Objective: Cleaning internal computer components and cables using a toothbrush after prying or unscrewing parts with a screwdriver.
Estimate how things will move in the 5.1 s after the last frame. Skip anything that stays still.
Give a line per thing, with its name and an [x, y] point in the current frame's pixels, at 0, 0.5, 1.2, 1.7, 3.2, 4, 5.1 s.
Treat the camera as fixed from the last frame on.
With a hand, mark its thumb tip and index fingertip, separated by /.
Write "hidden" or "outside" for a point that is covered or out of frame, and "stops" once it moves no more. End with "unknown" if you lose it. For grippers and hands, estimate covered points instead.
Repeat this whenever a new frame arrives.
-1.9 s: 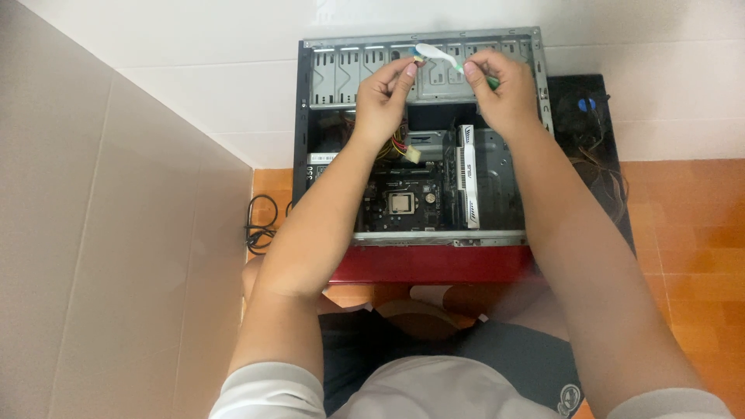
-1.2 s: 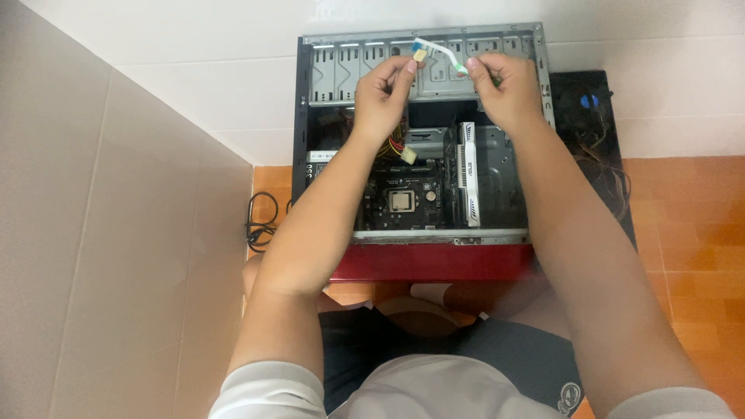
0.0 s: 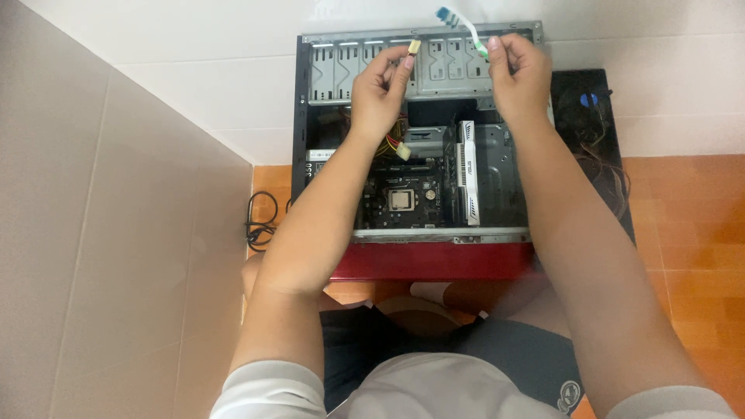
green and white toothbrush: [478, 44] [466, 54] [456, 57] [458, 64] [467, 59] [463, 61] [458, 73]
power cable with small cream connector: [414, 48] [416, 49] [415, 53] [413, 57] [414, 61] [416, 59] [410, 73]
left hand: [409, 65]/[412, 53] [410, 65]/[411, 51] [410, 64]/[411, 58] [407, 65]/[410, 63] [404, 70]/[409, 68] [408, 71]/[411, 68] [406, 75]/[418, 81]
right hand: [492, 46]/[487, 53] [480, 52]/[475, 66] [470, 62]/[466, 61] [467, 62]/[466, 63] [472, 59]/[474, 61] [469, 60]/[472, 63] [468, 63]/[467, 71]

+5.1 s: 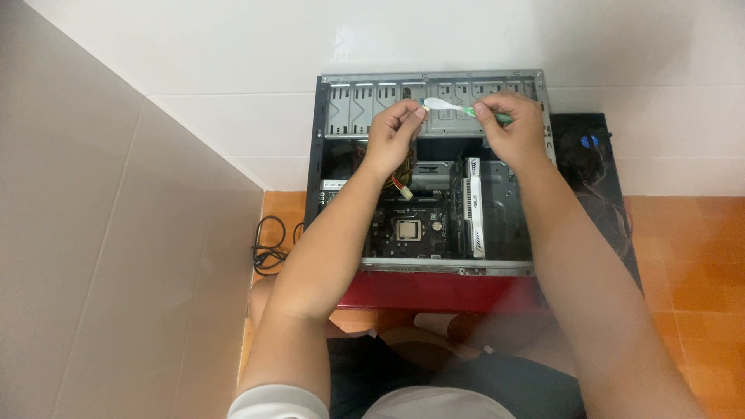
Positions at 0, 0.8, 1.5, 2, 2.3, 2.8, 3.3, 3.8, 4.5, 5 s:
green and white toothbrush: [468, 111] [475, 107] [496, 88] [491, 91] [488, 95] [481, 96] [480, 99] [473, 104] [481, 101] [474, 107]
power cable with small cream connector: [423, 108] [425, 110] [436, 124] [432, 165] [430, 163] [430, 163] [430, 163] hidden hidden hidden
multicolored cable with wide Molex connector: hidden hidden hidden hidden hidden hidden hidden [397, 173] [440, 142] [432, 122]
left hand: [420, 111]/[431, 117] [416, 113]/[426, 125] [422, 135]/[434, 133] [412, 173]/[427, 166] [360, 178]/[371, 174] [380, 171]/[370, 165] [376, 177]/[373, 179] [398, 195]/[398, 188] [447, 154]/[443, 144] [439, 135]/[431, 126]
right hand: [478, 102]/[477, 109] [485, 98]/[485, 108] [511, 85]/[510, 90] [503, 88]/[503, 94] [502, 89]/[502, 94] [494, 92]/[494, 99] [494, 93]/[493, 100] [485, 97]/[486, 104] [495, 94]/[492, 103] [486, 98]/[483, 110]

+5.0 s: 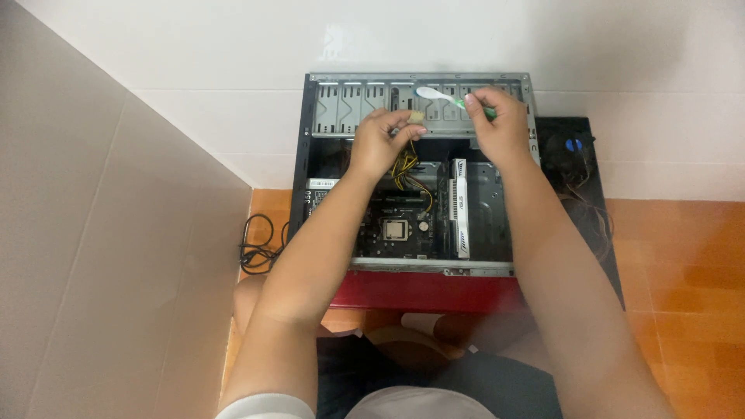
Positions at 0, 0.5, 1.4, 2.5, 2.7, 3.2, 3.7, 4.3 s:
left hand: [422, 131]/[415, 122] [410, 126]/[408, 103] [406, 122]/[408, 119] [409, 124]/[407, 120] [410, 126]/[409, 121] [411, 128]/[406, 128] [409, 123]/[410, 118] [405, 122]/[413, 113]
right hand: [469, 93]/[467, 106] [465, 101]/[462, 105] [469, 101]/[469, 104] [476, 102]/[480, 101] [473, 106]/[476, 103] [468, 107]/[475, 105] [478, 101]/[485, 101] [472, 102]/[479, 100]

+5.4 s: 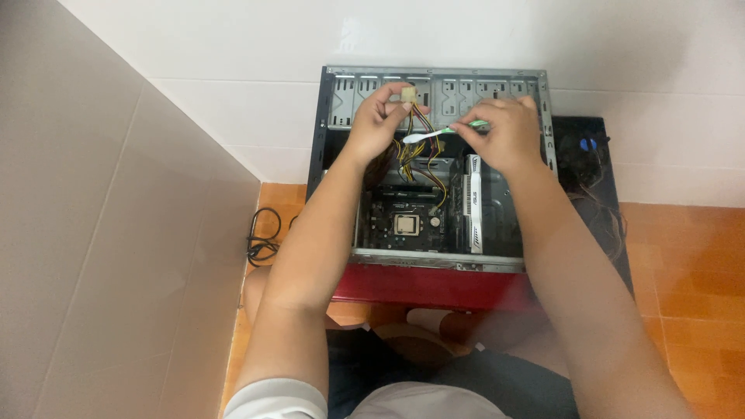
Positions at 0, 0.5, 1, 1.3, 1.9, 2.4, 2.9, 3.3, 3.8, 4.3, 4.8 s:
green and white toothbrush: [448, 130] [456, 129] [488, 119] [492, 114] [508, 101] [520, 96] [505, 93] [448, 132] [460, 114] [503, 97] [520, 72]
multicolored cable with wide Molex connector: [409, 95] [410, 100] [424, 119] [436, 145] [416, 158] [434, 166] [438, 133] hidden hidden hidden hidden
yellow and black cable with twin connectors: [409, 158] [409, 158] [409, 158] [409, 158] [409, 158] [438, 181] [433, 164] [430, 164] [447, 146] [463, 128] [482, 115]
left hand: [408, 105]/[416, 89] [409, 108]/[415, 89] [417, 127]/[430, 112] [424, 155]/[442, 146] [417, 186]/[417, 176] [430, 197]/[421, 175] [438, 160]/[434, 165] [434, 142]/[433, 155] [437, 139]/[437, 140] [437, 157]/[431, 135] [431, 129]/[435, 138]
right hand: [457, 125]/[465, 123] [462, 120]/[469, 119] [492, 97]/[491, 117] [502, 89]/[493, 110] [519, 83]/[509, 101] [527, 82]/[517, 93] [504, 101]/[500, 121] [439, 168]/[470, 158] [446, 154]/[472, 149] [471, 127]/[498, 130] [491, 99]/[508, 107]

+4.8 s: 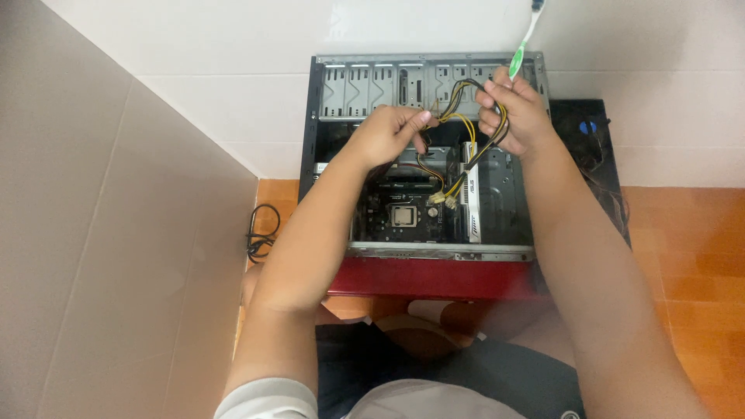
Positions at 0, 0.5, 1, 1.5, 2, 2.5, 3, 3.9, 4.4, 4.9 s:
green and white toothbrush: [518, 56] [499, 64] [489, 64] [481, 77] [497, 64] [509, 66] [513, 68] [460, 89] [456, 94] [472, 82]
yellow and black cable with twin connectors: [480, 91] [472, 101] [465, 101] [452, 127] [382, 82] [418, 97] [445, 114] [408, 81] stops
left hand: [428, 117]/[433, 127] [418, 119]/[397, 140] [425, 127]/[445, 87] [452, 146]/[470, 112] [378, 80]/[390, 62] [417, 125]/[435, 98] [425, 129]/[453, 113] [400, 87]/[419, 88] [402, 85]/[418, 97] [402, 84]/[415, 101]
right hand: [489, 85]/[507, 93] [480, 95]/[495, 99] [474, 93]/[490, 96] [465, 104]/[483, 105] [482, 78]/[478, 93] [482, 79]/[492, 96] [457, 94]/[495, 103] [468, 91]/[465, 101] [468, 95]/[468, 93] [482, 82]/[479, 87]

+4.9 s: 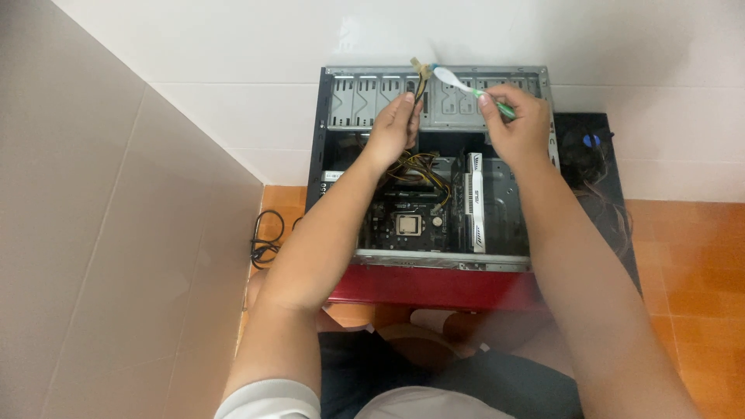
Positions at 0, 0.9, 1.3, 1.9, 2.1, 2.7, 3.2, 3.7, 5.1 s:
green and white toothbrush: [476, 93] [493, 84] [485, 89] [494, 79] [489, 84] [466, 103] [482, 97] [476, 99] [469, 107]
left hand: [407, 95]/[421, 112] [416, 103]/[415, 128] [415, 102]/[409, 126] [419, 96]/[433, 113] [419, 102]/[437, 94] [419, 99]/[423, 92] [425, 103]/[426, 95] [427, 107]/[428, 99] [414, 102]/[424, 109]
right hand: [486, 93]/[483, 98] [503, 89]/[499, 93] [496, 90]/[490, 96] [508, 84]/[503, 88] [503, 85]/[496, 93] [480, 102]/[476, 118] [498, 94]/[485, 113] [489, 96]/[483, 104] [479, 110]/[478, 105]

